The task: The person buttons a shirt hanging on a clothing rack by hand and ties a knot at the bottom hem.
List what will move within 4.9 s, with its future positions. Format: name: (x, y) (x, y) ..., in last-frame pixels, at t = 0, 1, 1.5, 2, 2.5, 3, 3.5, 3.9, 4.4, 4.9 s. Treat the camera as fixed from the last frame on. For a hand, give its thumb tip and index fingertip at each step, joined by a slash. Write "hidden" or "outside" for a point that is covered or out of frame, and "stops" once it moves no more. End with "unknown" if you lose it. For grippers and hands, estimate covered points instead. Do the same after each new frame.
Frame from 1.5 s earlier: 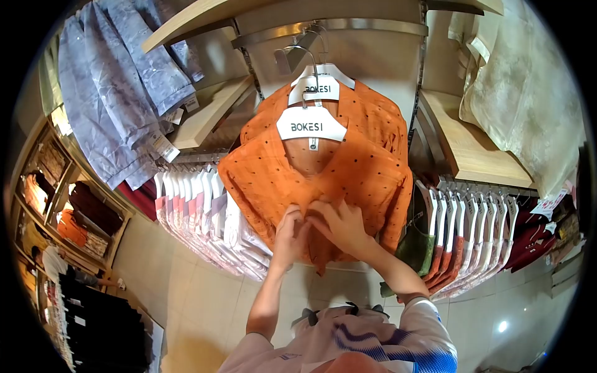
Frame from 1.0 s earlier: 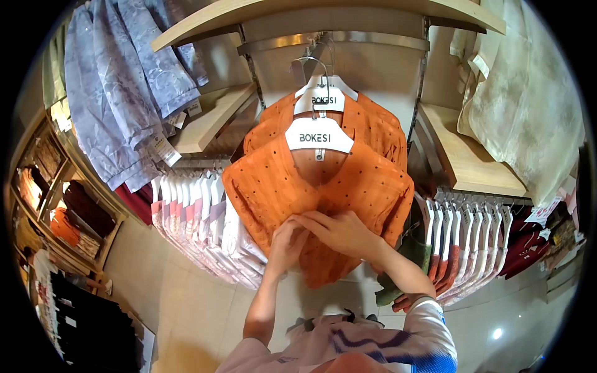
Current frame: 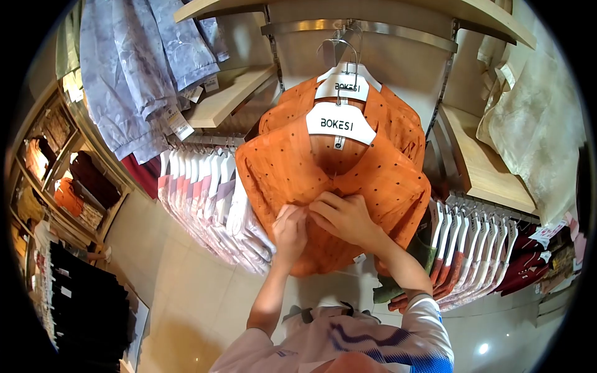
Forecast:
left hand: (305, 210)/(303, 208) (315, 231)/(316, 229) (309, 232)/(306, 233) (315, 242)/(311, 241) (319, 246)/(317, 242) (319, 243)/(319, 239) stops
right hand: (317, 214)/(318, 208) (323, 233)/(321, 223) (335, 243)/(331, 234) (331, 248)/(330, 236) (332, 242)/(331, 238) (332, 241)/(331, 237) (328, 241)/(330, 235) stops

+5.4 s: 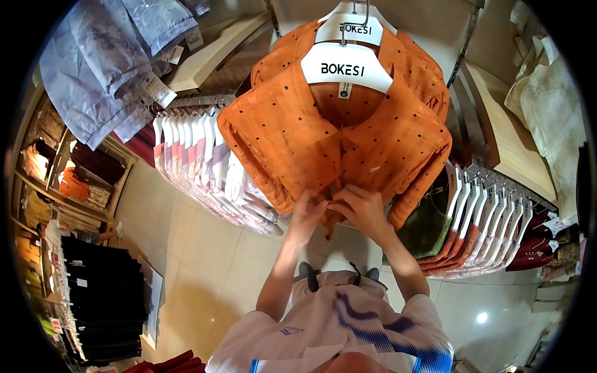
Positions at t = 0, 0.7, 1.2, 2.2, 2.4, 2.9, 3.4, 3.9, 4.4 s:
left hand: (326, 203)/(319, 195) (323, 200)/(322, 194) (321, 198)/(321, 194) (317, 196)/(314, 192) (317, 195)/(314, 189) (315, 194)/(312, 190) (328, 194)/(325, 184) (323, 195)/(321, 190) (322, 195)/(322, 189)
right hand: (333, 204)/(340, 200) (335, 200)/(324, 184) (327, 202)/(332, 191) (325, 200)/(331, 191) (324, 200)/(329, 191) (326, 196)/(327, 190) (336, 192)/(334, 187) (326, 196)/(331, 190) (333, 199)/(326, 187)

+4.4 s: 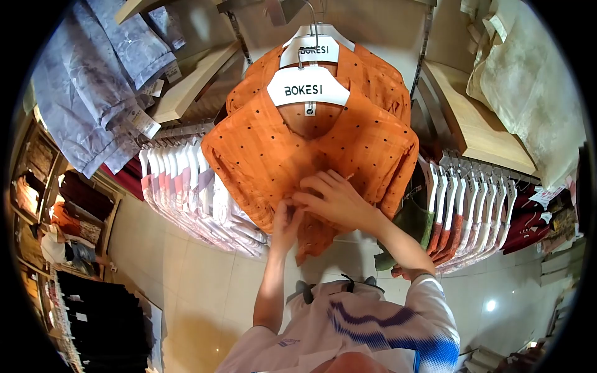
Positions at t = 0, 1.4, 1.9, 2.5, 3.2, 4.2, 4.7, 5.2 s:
left hand: (302, 208)/(301, 202) (301, 214)/(299, 212) (305, 210)/(305, 212) (300, 212)/(298, 212) (300, 212)/(298, 206) (307, 215)/(306, 212) (305, 219)/(303, 215) (309, 218)/(309, 214)
right hand: (311, 209)/(303, 198) (323, 221)/(318, 214) (332, 208)/(321, 195) (328, 203)/(325, 192) (327, 226)/(313, 211) (328, 222)/(318, 213) (327, 224)/(317, 219) (326, 222)/(319, 213)

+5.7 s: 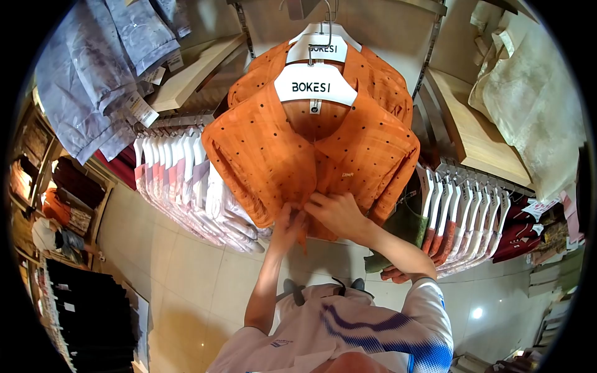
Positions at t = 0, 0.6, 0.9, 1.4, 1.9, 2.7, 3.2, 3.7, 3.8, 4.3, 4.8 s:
right hand: (320, 214)/(315, 208) (324, 214)/(316, 203) (321, 212)/(314, 201) (317, 204)/(317, 201) (316, 208)/(318, 204) (309, 215)/(315, 208) (309, 217)/(313, 211) (308, 218)/(312, 211) (308, 217)/(311, 211) (313, 217)/(315, 210) (319, 215)/(316, 209)

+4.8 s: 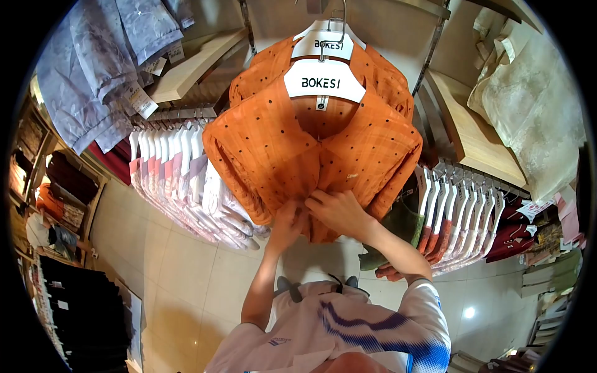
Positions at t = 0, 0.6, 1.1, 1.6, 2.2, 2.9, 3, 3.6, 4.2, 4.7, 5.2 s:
left hand: (304, 211)/(304, 204) (305, 220)/(308, 208) (304, 217)/(306, 213) (329, 223)/(311, 203) (313, 217)/(310, 214) (303, 232)/(306, 216) (301, 230)/(303, 216) (300, 233)/(296, 227) (296, 236)/(297, 229) (301, 253)/(302, 249) (312, 255)/(311, 250)
right hand: (320, 211)/(317, 205) (325, 216)/(318, 207) (332, 211)/(324, 203) (319, 209)/(322, 203) (324, 213)/(323, 206) (307, 238)/(303, 224) (305, 237)/(301, 223) (303, 233)/(306, 231) (294, 237)/(297, 235) (313, 254)/(305, 246) (324, 250)/(323, 239)

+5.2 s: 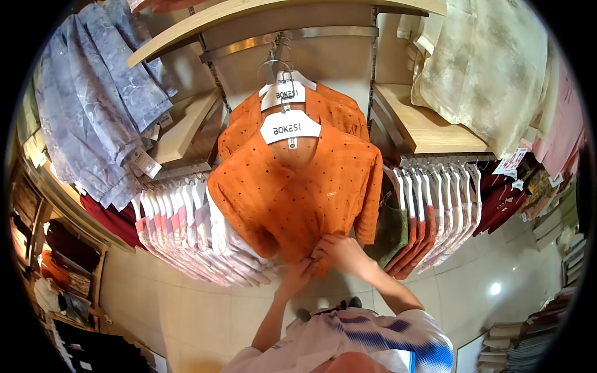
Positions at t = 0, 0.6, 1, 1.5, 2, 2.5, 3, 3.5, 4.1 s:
left hand: (316, 265)/(314, 262) (311, 263)/(309, 258) (311, 264)/(311, 257) (296, 267)/(294, 261) (297, 275)/(297, 273) (303, 282)/(301, 277) (306, 276)/(306, 265) (305, 268)/(305, 268) (302, 267)/(302, 264)
right hand: (324, 256)/(321, 248) (316, 261)/(317, 254) (315, 260)/(319, 255) (316, 268)/(317, 264) (312, 268)/(313, 266) (309, 275)/(311, 272) (315, 277)/(313, 271) (312, 272)/(316, 267) (312, 271)/(315, 266)

